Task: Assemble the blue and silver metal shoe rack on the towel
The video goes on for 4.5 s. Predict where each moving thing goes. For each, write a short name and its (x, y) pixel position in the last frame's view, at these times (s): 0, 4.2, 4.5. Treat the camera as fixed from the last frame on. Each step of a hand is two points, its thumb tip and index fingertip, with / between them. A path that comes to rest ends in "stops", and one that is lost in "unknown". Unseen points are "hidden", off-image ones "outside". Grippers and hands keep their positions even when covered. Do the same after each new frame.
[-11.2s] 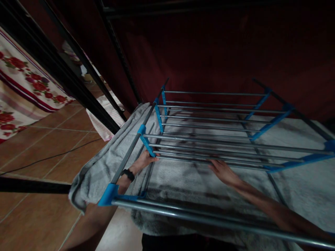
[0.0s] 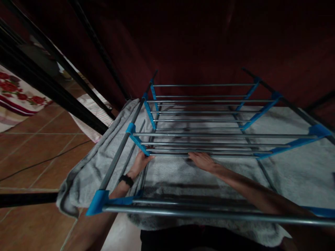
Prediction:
silver metal rod: (202, 155) (193, 153) (193, 153)
blue and silver shoe rack: (207, 132) (192, 130) (192, 131)
left hand: (154, 156)/(153, 154) (177, 156)/(180, 154) (176, 156)/(178, 154)
right hand: (191, 158)/(188, 158) (257, 158)/(254, 157) (256, 161)/(257, 160)

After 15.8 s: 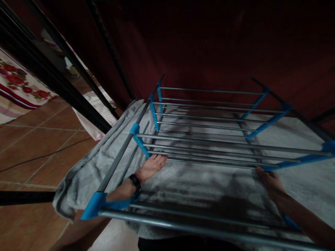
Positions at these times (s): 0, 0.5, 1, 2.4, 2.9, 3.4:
silver metal rod: (207, 162) (206, 162) (192, 160) (207, 162) stops
blue and silver shoe rack: (210, 139) (209, 139) (196, 136) (210, 139) stops
left hand: (160, 161)/(169, 160) (155, 162)/(162, 158) (156, 160)/(160, 157) (147, 159)/(148, 157) unknown

